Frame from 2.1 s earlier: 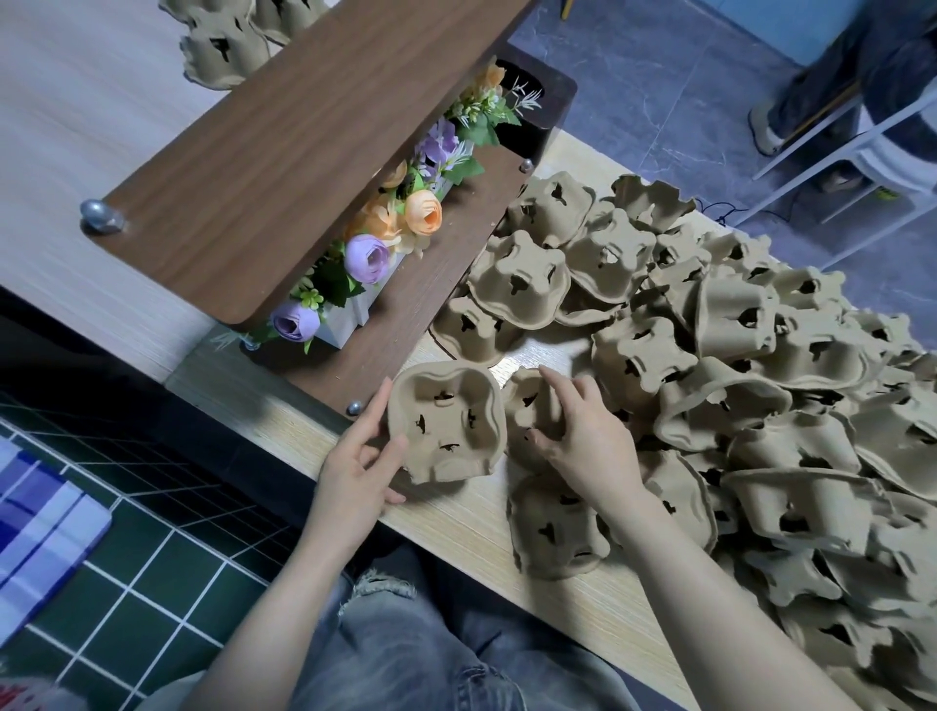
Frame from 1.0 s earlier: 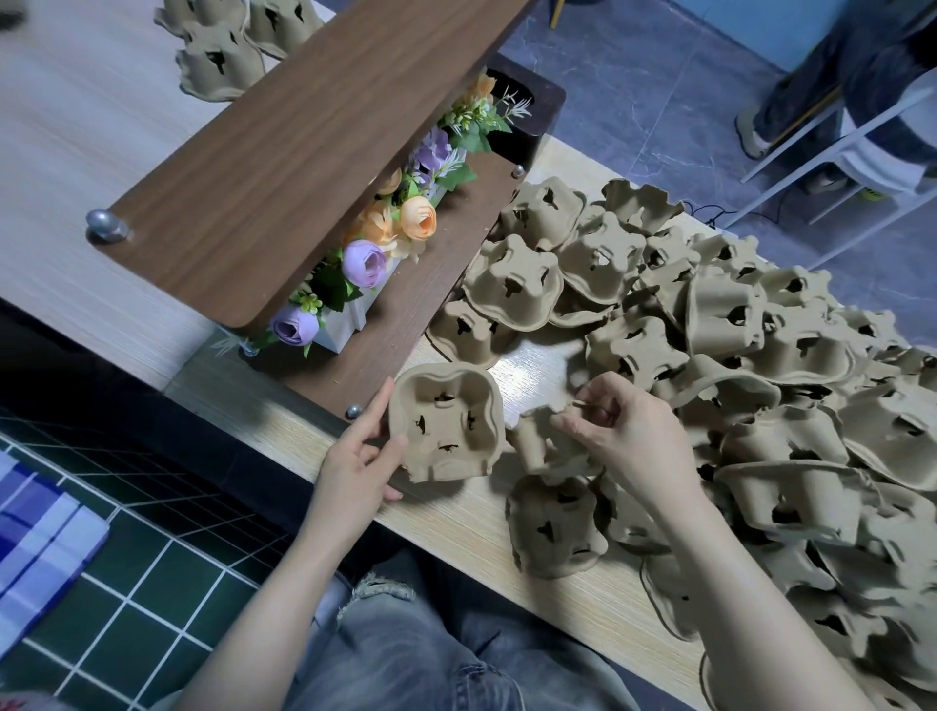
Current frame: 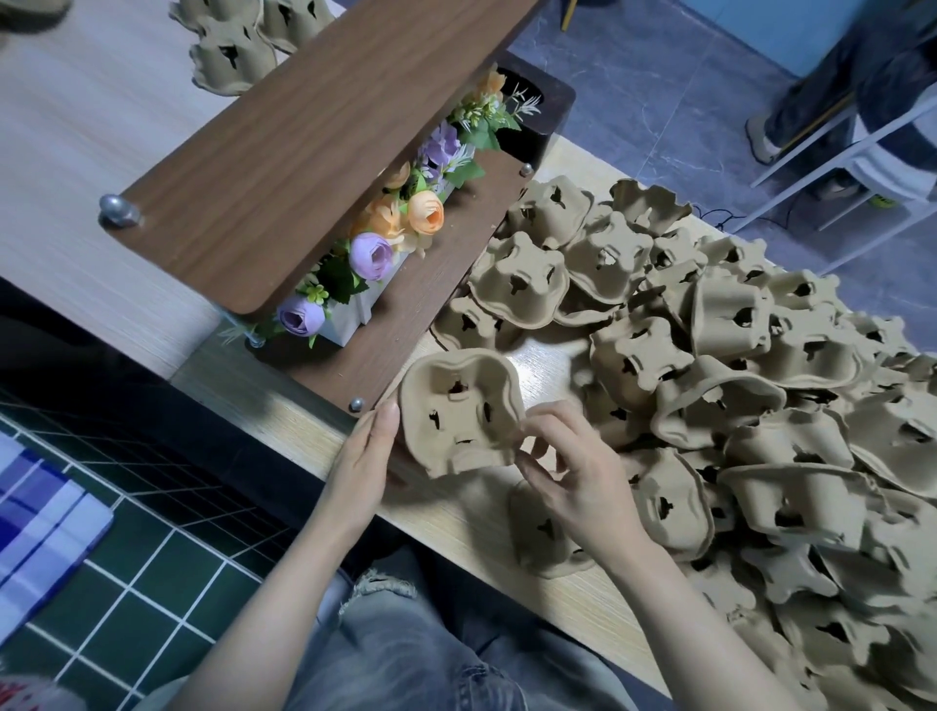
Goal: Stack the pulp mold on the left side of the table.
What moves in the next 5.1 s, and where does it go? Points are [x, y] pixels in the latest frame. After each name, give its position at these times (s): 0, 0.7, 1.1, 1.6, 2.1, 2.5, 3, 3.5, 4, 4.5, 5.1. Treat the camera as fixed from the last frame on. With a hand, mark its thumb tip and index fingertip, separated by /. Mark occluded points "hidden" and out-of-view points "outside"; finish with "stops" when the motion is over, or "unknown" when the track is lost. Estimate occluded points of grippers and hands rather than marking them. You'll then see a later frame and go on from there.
brown pulp cup holder: [518, 279] [518, 279] [518, 279] [509, 277] [531, 295] [539, 332] [559, 336] [484, 384] [462, 413] stops
left hand: [391, 400]/[416, 383] [410, 413]/[397, 362] [414, 418]/[404, 363] [409, 412]/[403, 357] [412, 412]/[406, 360] [412, 413]/[405, 358] [412, 412]/[409, 359] [404, 406]/[413, 365] [400, 399]/[407, 365] [415, 419]/[405, 367] [415, 426]/[399, 364]
right hand: [516, 453]/[514, 444] [507, 431]/[508, 396] [530, 310]/[533, 275] [525, 288]/[522, 219] [516, 329]/[558, 236] [542, 341]/[564, 302] [584, 367]/[590, 348] [537, 434]/[533, 413] [539, 464]/[507, 432] [531, 409]/[516, 383] [468, 322]/[475, 267]

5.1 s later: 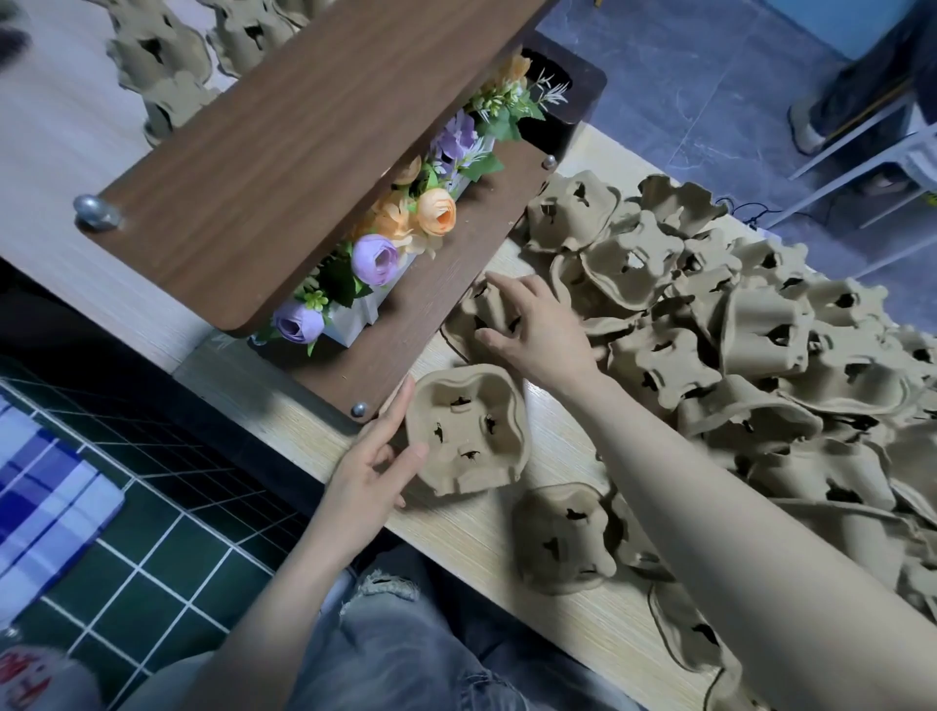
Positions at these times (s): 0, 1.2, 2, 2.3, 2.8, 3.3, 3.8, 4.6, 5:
brown pulp cup holder: [466, 428] [471, 453] [472, 454] [473, 446] [490, 417] hidden hidden hidden hidden
brown pulp cup holder: [483, 318] [532, 386] [542, 373] [550, 383] [560, 351] [500, 416] [504, 417] [484, 439] [480, 449]
left hand: [419, 436]/[403, 371] [426, 435]/[427, 384] [426, 436]/[431, 383] [424, 429]/[427, 377] [445, 414]/[443, 357] [427, 394]/[443, 358] [456, 416]/[439, 353] [437, 436]/[427, 363] [436, 442]/[424, 370]
right hand: [479, 326]/[489, 267] [512, 383]/[532, 341] [534, 393]/[561, 336] [557, 379]/[582, 373] [590, 413]/[602, 396] [560, 463]/[546, 435] [581, 444]/[562, 407] [565, 542]/[587, 497] [549, 537]/[582, 504]

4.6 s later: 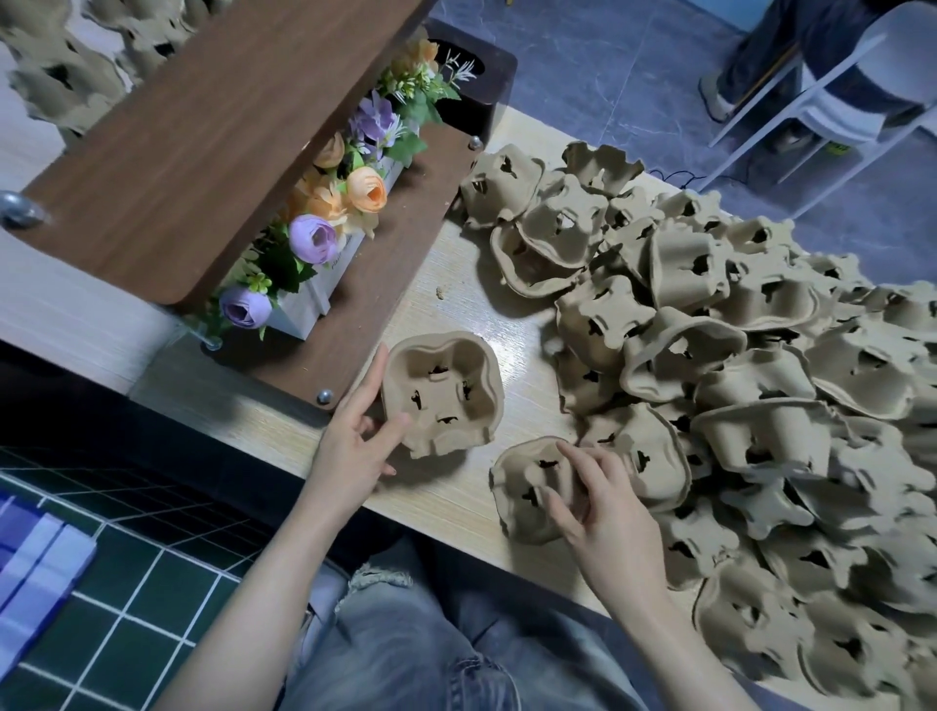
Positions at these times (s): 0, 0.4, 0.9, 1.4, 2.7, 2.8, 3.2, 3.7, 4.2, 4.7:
brown pulp cup holder: [442, 393] [441, 399] [425, 400] [463, 402] hidden hidden hidden hidden hidden hidden
brown pulp cup holder: [533, 488] [529, 492] [551, 410] [494, 327] [467, 370] [468, 370] [473, 374] [473, 376] [475, 373] hidden
brown pulp cup holder: [681, 352] [681, 352] [681, 352] [681, 352] [681, 352] [681, 352] [663, 355] [672, 353] [653, 304] [498, 360]
left hand: [403, 409]/[382, 338] [403, 415]/[380, 345] [388, 416]/[363, 347] [411, 371]/[426, 340] [430, 391]/[412, 374] [438, 384]/[407, 345] [438, 387]/[416, 325] [433, 386]/[414, 323] [432, 376]/[420, 319] [420, 359]/[428, 328]
right hand: [539, 488]/[554, 444] [525, 488]/[552, 453] [557, 434]/[589, 372] [514, 370]/[543, 292] [520, 377]/[518, 342] [519, 379]/[520, 342] [665, 338]/[670, 297] [719, 340]/[703, 318] [719, 277]/[730, 283] [555, 342]/[552, 338]

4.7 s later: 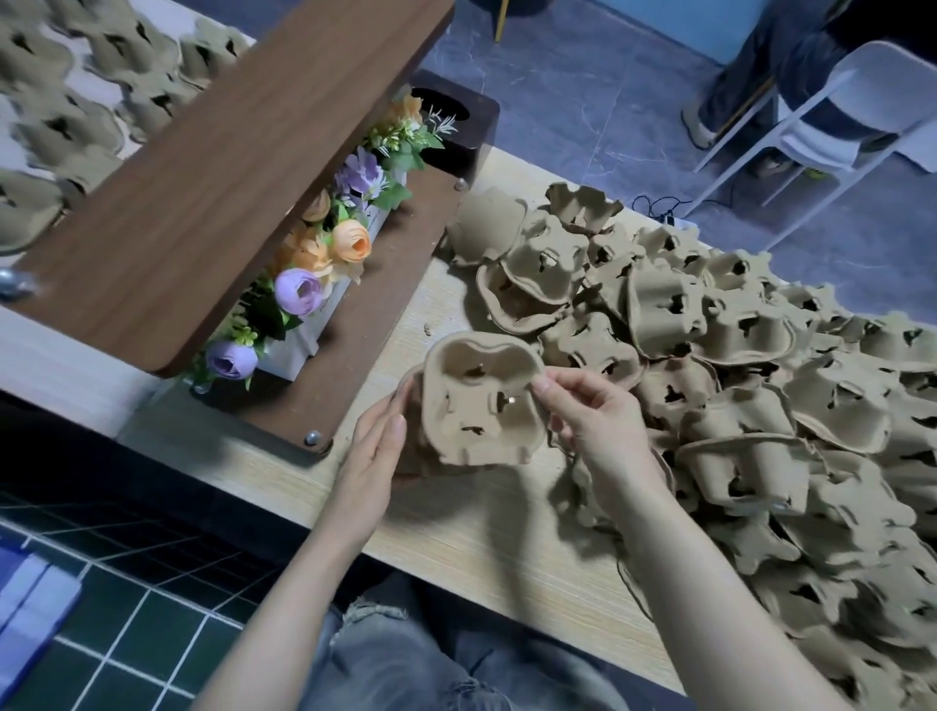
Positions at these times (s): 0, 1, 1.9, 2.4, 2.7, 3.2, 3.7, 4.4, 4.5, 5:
brown pulp cup holder: [483, 399] [454, 414] [456, 412] [455, 415] [446, 435] hidden hidden hidden hidden hidden
brown pulp cup holder: [663, 306] [662, 306] [672, 269] [534, 335] [479, 381] [458, 391] [458, 403] [459, 404] [460, 399] [466, 393]
left hand: [404, 403]/[413, 371] [414, 413]/[402, 356] [414, 406]/[405, 356] [416, 406]/[410, 356] [394, 390]/[428, 390] [407, 401]/[418, 411] [406, 401]/[417, 410] [425, 413]/[405, 362] [427, 411]/[405, 359] [430, 403]/[411, 350]
right hand: [536, 383]/[534, 380] [640, 328]/[654, 296] [660, 305]/[735, 222] [518, 383]/[576, 283] [485, 422]/[530, 308] [501, 428]/[501, 382] [519, 419]/[502, 391] [615, 312]/[636, 268] [608, 312]/[638, 263] [625, 335]/[643, 269]

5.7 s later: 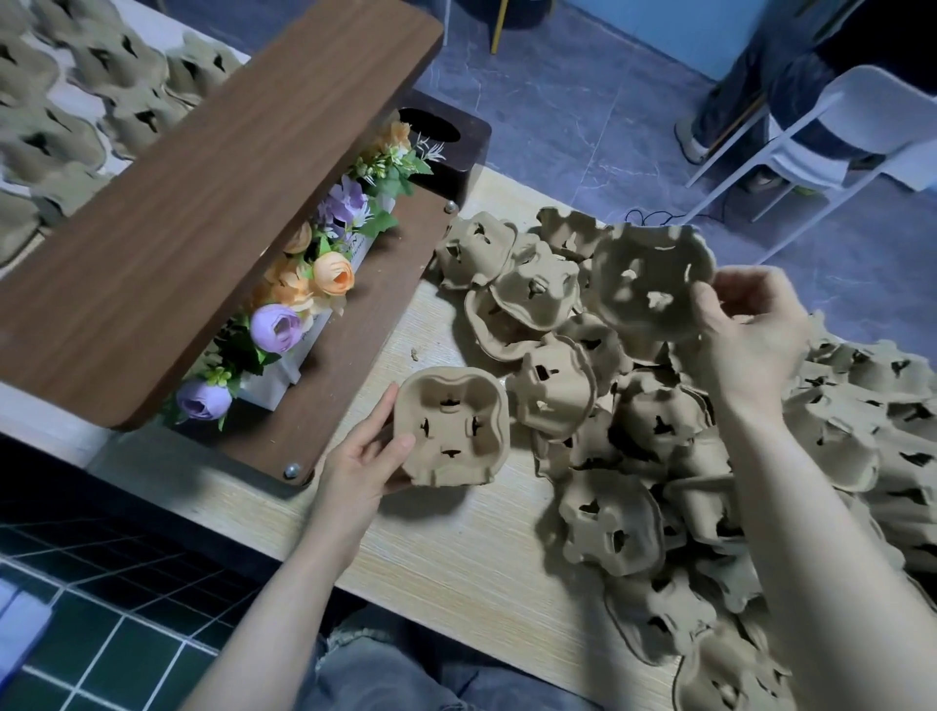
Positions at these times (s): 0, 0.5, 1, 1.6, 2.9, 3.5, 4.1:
brown pulp cup holder: [451, 425] [436, 447] hidden hidden hidden hidden hidden
brown pulp cup holder: [651, 283] [500, 385] [458, 426] [460, 411] [453, 425] [450, 429] hidden
brown pulp cup holder: [553, 384] hidden hidden hidden [538, 386] [576, 359] [475, 447]
left hand: [414, 435]/[394, 381] [402, 421]/[433, 426] [419, 437]/[410, 459] [404, 436]/[418, 430] [418, 443]/[411, 394] [409, 443]/[414, 396] [391, 423]/[418, 416]
right hand: [703, 283]/[713, 278] [534, 419]/[561, 363] [529, 400]/[536, 382] [518, 357]/[522, 374] [558, 387]/[550, 385] [621, 391]/[620, 380] [533, 407]/[531, 401]

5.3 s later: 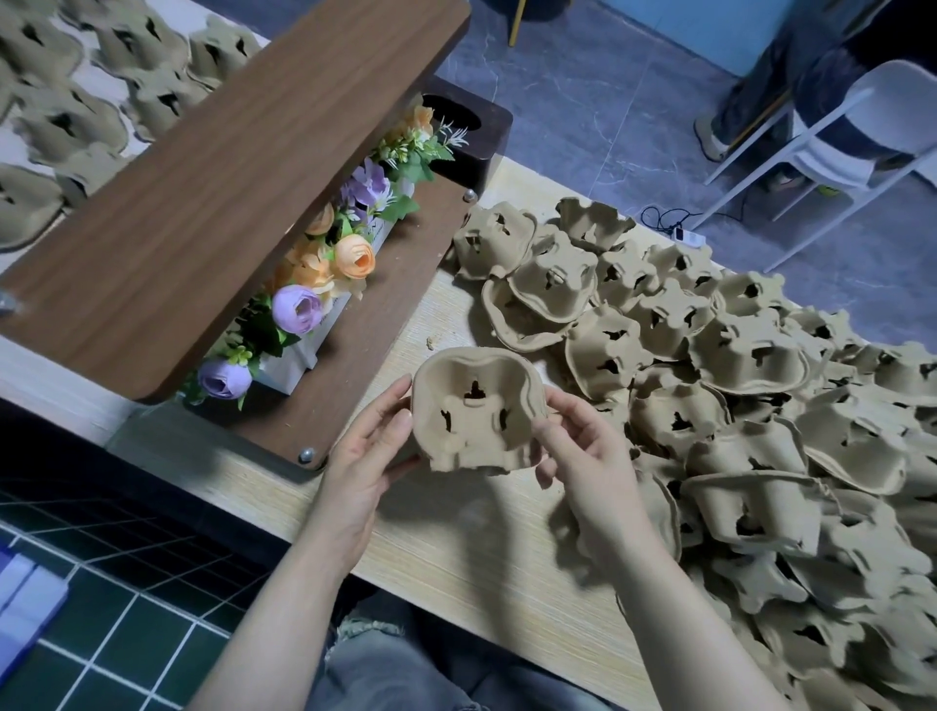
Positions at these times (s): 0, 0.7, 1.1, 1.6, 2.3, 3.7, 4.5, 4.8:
brown pulp cup holder: [477, 410] [470, 412] [461, 375] [463, 370] [464, 372] hidden hidden hidden
brown pulp cup holder: [553, 277] [553, 277] [553, 277] [547, 276] [572, 288] [473, 369] [465, 371] [463, 369]
left hand: [411, 417]/[417, 380] [453, 411]/[422, 358] [435, 388]/[406, 327] [448, 382]/[407, 322] [440, 385]/[407, 322] [414, 366]/[411, 329] [445, 391]/[409, 322] [445, 390]/[399, 319]
right hand: [532, 418]/[524, 392] [515, 434]/[528, 397] [512, 376]/[506, 353] [552, 271]/[568, 225] [564, 304]/[613, 227] [537, 425]/[522, 374] [545, 365]/[529, 358] [555, 283]/[552, 250]

